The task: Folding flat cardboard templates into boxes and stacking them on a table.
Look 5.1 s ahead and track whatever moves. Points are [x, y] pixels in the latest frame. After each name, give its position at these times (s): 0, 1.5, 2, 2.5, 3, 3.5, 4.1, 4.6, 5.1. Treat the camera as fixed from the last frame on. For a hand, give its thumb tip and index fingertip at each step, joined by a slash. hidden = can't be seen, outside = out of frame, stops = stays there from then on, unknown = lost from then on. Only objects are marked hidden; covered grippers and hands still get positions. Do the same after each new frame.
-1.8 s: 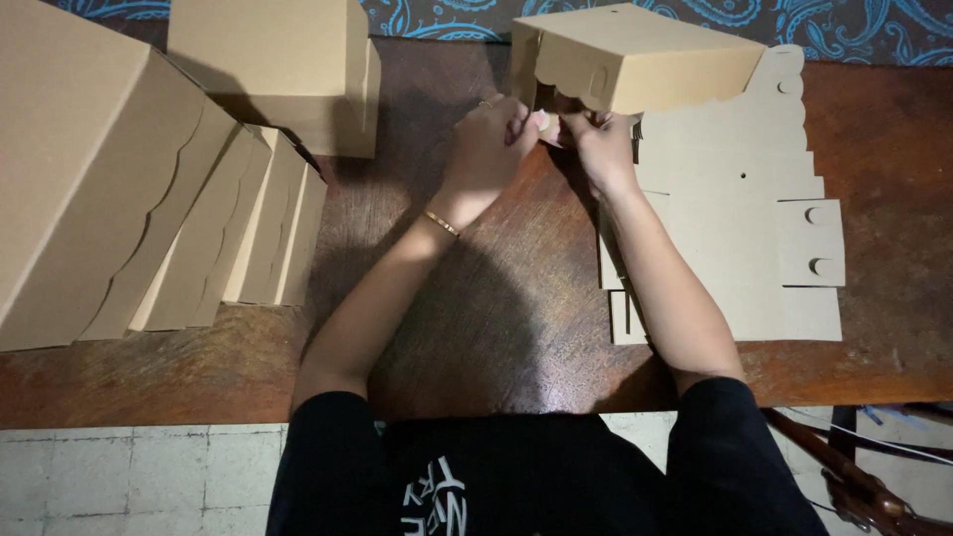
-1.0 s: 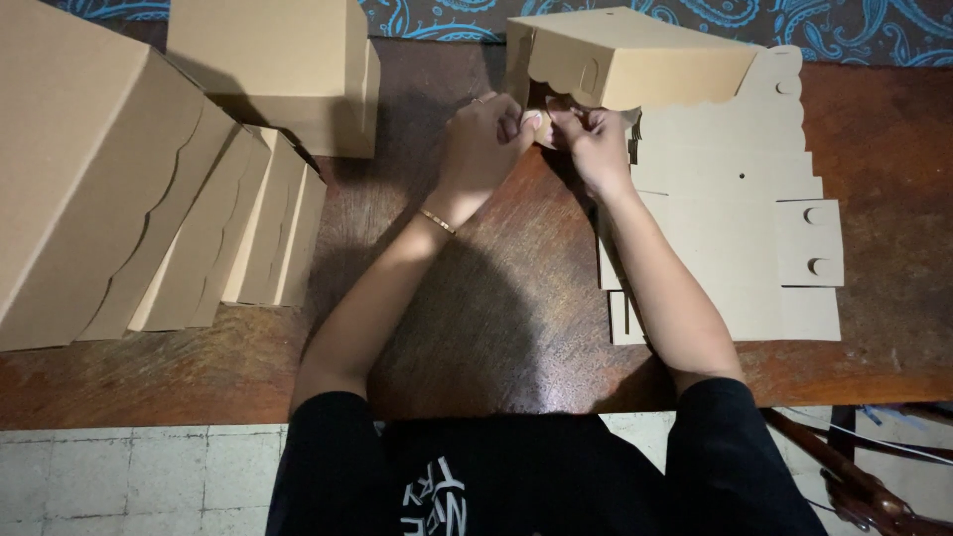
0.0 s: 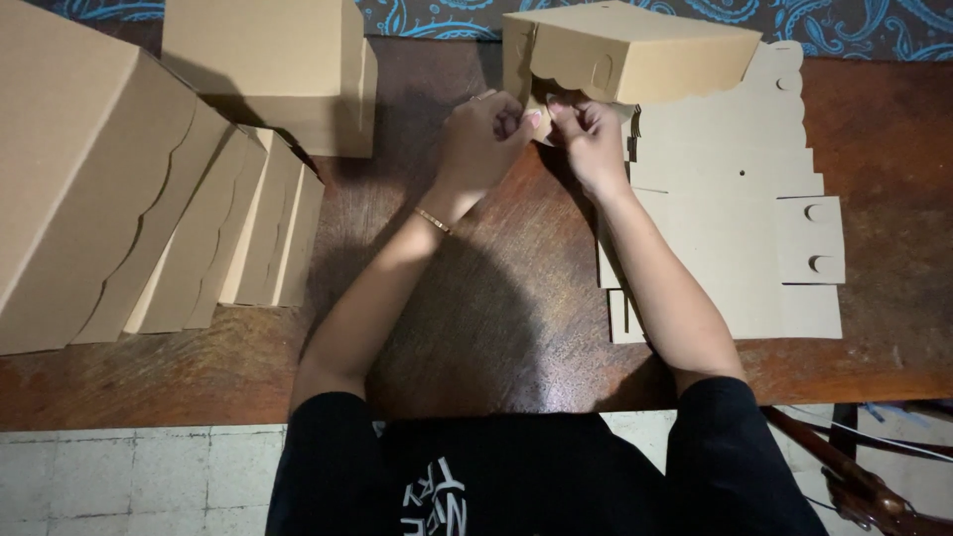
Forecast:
small cardboard box with scalloped lid: [619, 61] [618, 50] [636, 86] [621, 116] [620, 125] [625, 122] [557, 57] [545, 98] [543, 106]
left hand: [530, 117]/[518, 136] [538, 111]/[523, 130] [546, 125]/[529, 118] [530, 114]/[517, 105] [528, 112]/[521, 103] [542, 118]/[526, 76] [465, 145]/[482, 85] [444, 154]/[435, 166] [436, 101]/[460, 64]
right hand: [553, 105]/[556, 131] [547, 114]/[543, 121] [557, 108]/[546, 114] [567, 92]/[553, 102] [605, 119]/[572, 124] [587, 121]/[557, 114] [514, 147]/[512, 131] [596, 63]/[629, 33] [592, 97]/[609, 112]

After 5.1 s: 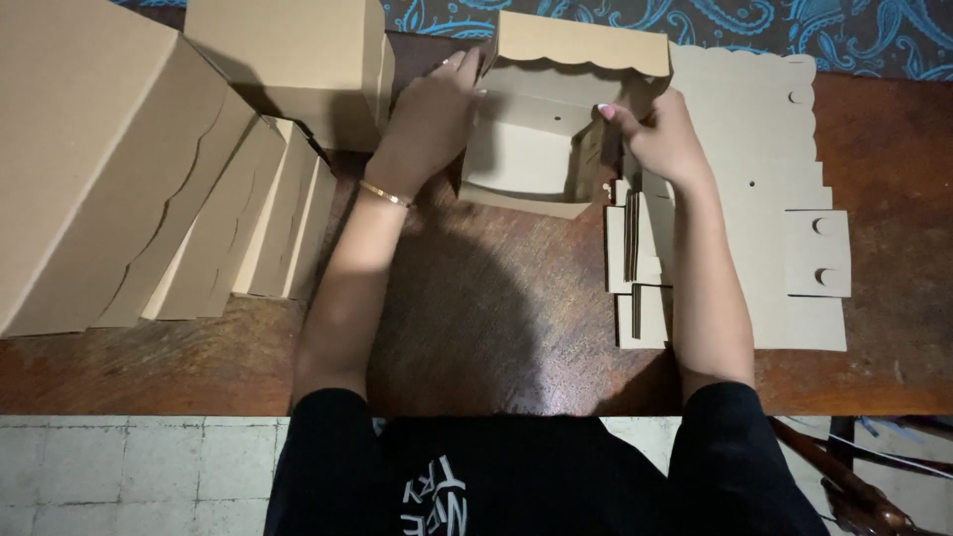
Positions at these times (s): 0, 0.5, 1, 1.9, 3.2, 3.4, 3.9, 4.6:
small cardboard box with scalloped lid: [558, 112] [552, 126] [544, 140] [558, 93] [562, 106] [561, 108] [617, 33] [302, 13]
left hand: [453, 102]/[478, 66] [459, 92]/[487, 73] [453, 155]/[497, 89] [511, 117]/[499, 53] [530, 101]/[513, 32] [529, 98]/[513, 41] [530, 120]/[501, 58] [530, 157]/[512, 169]
right hand: [607, 105]/[625, 120] [613, 126]/[586, 80] [608, 176]/[586, 84] [629, 103]/[613, 61] [622, 114]/[622, 64] [621, 115]/[622, 66] [608, 83]/[694, 1] [384, 31]/outside

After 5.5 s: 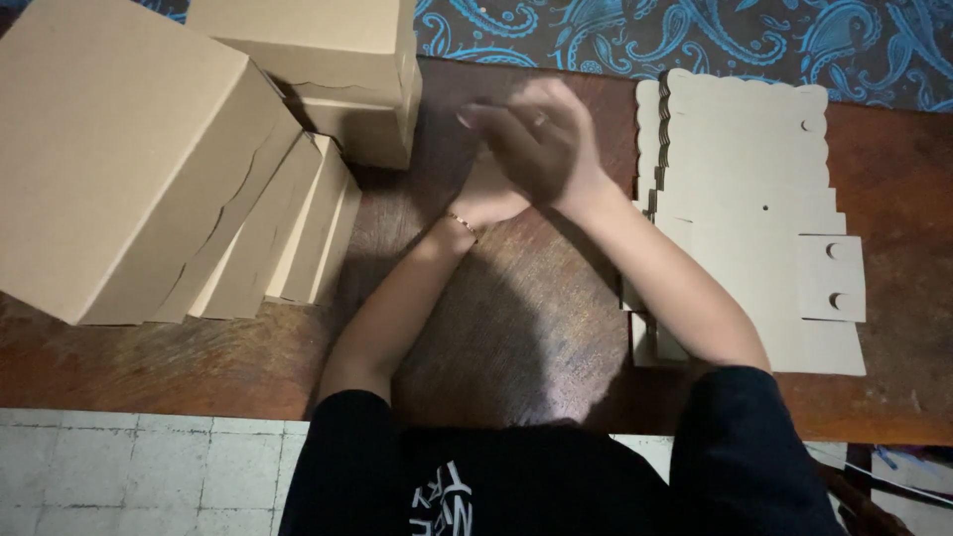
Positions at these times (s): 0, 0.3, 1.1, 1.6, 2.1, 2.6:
die-cut cardboard box template: [753, 217] [753, 217] [735, 222] [726, 221] [739, 222] [733, 223]
stack of flat cardboard templates: [744, 228] [744, 228] [733, 227] [725, 223] [742, 228] [729, 238]
left hand: [548, 170]/[538, 147] [559, 172]/[550, 126] [627, 317]/[639, 184] [627, 314]/[640, 187] [635, 314]/[639, 193] [635, 313]/[640, 191]
right hand: [476, 113]/[495, 122] [615, 111]/[641, 122] [814, 143]/[829, 139] [765, 155]/[821, 136] [639, 177]/[680, 140] [722, 173]/[724, 177]

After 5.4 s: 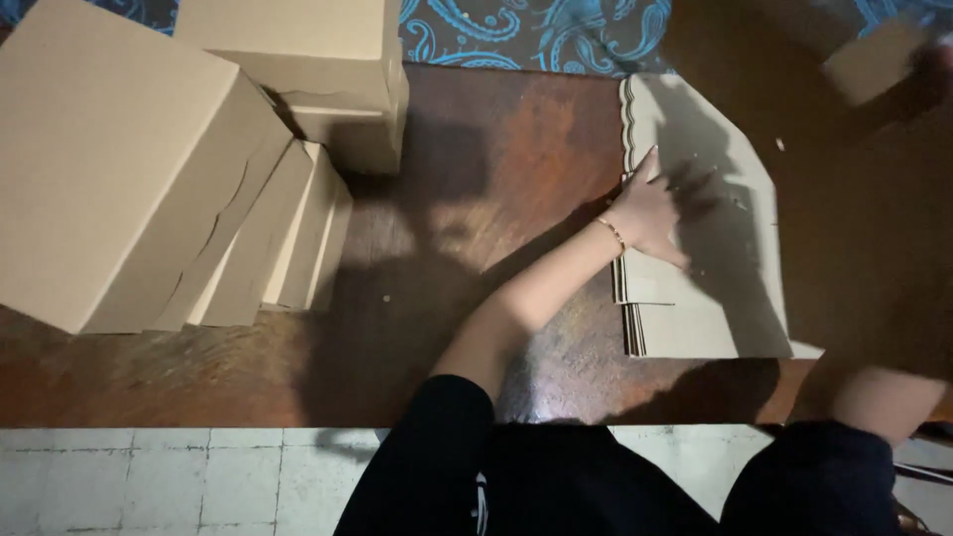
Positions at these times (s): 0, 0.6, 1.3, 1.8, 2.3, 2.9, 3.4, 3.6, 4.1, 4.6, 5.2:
die-cut cardboard box template: hidden [821, 183] [601, 145] [596, 177] [570, 216] [564, 220] [558, 193] [554, 179] [551, 175] [569, 174] [567, 197]
left hand: [699, 276]/[713, 205] [590, 75]/[611, 58] [488, 42]/[434, 3] [524, 106]/[486, 139] [408, 41]/[550, 29] [509, 116]/[513, 133] [449, 30]/[384, 99] [439, 26]/[384, 95] [401, 32]/[471, 26] [527, 113]/[515, 124] [524, 112]/[502, 151]

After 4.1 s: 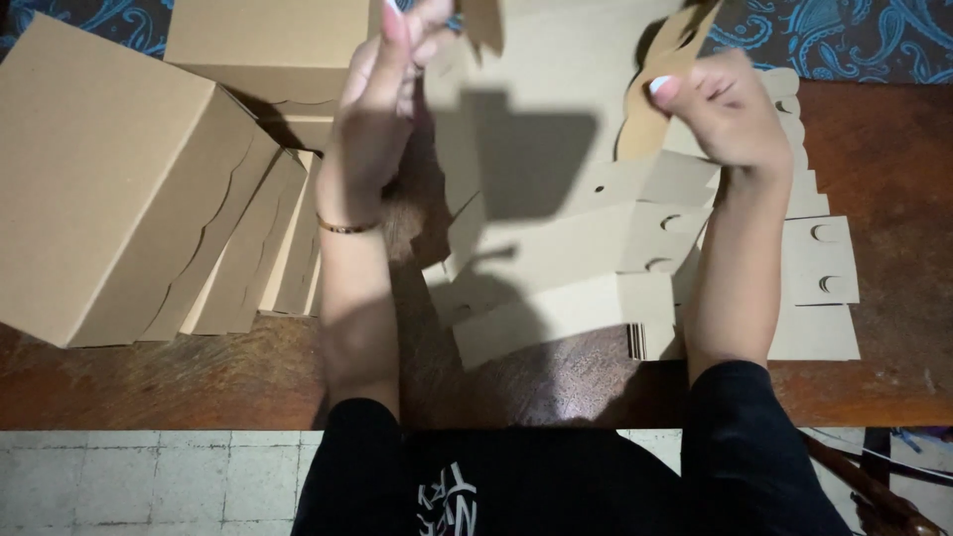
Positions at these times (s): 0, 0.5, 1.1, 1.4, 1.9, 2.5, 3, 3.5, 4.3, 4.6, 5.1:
die-cut cardboard box template: [558, 167] [576, 164] [574, 187] [565, 168] [609, 129] [574, 128] [575, 119] [594, 121] [554, 125] stops
left hand: [399, 24]/[472, 19] [527, 102]/[519, 115] [525, 102]/[506, 142] [501, 58]/[436, 105] [495, 144]/[533, 99] [516, 103]/[484, 143] [451, 78]/[525, 85] [526, 129]/[516, 148] [518, 103]/[487, 112] [515, 97]/[507, 96] [512, 105]/[465, 113]
right hand: [653, 82]/[716, 115] [672, 66]/[722, 108] [696, 44]/[724, 113] [657, 111]/[675, 140] [735, 33]/[755, 91] [705, 123]/[698, 127] [660, 61]/[663, 98] [742, 25]/[690, 24] [637, 140]/[638, 156] [613, 113]/[669, 132] [649, 70]/[680, 122]

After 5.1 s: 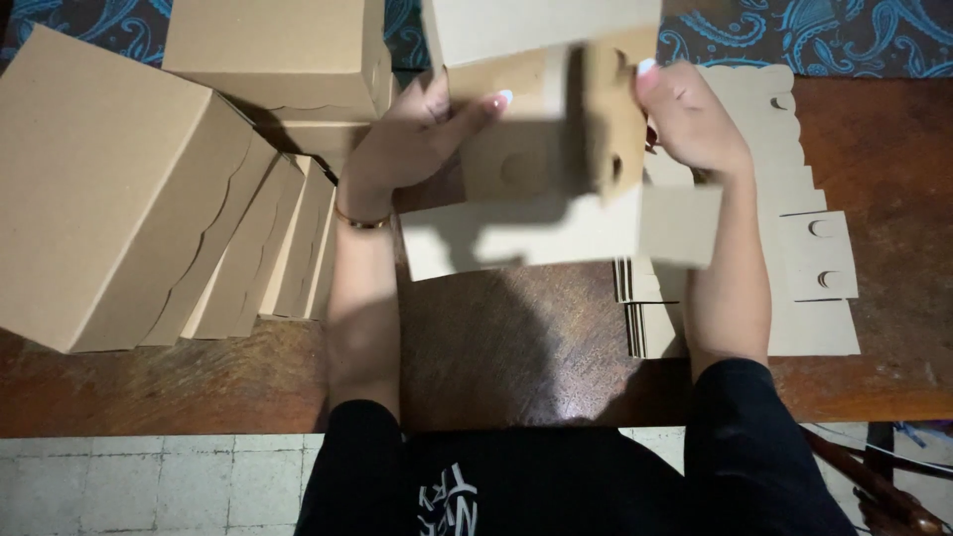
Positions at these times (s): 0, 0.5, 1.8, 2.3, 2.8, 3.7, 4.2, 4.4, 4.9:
die-cut cardboard box template: [548, 127] [545, 107] [574, 82] [567, 88] [529, 82] [626, 132] [592, 111] [597, 118] [588, 149]
left hand: [503, 107]/[458, 115] [489, 85]/[443, 115] [506, 154]/[504, 147] [490, 58]/outside [446, 14]/outside [530, 155]/[537, 38] [526, 95]/[489, 14] [499, 40]/outside [540, 70]/[536, 72]
right hand: [639, 70]/[671, 120] [616, 129]/[661, 154] [657, 58]/[694, 106] [632, 84]/[677, 120] [622, 128]/[634, 165] [759, 20]/outside [694, 56]/outside [729, 41]/outside [603, 69]/[560, 39]

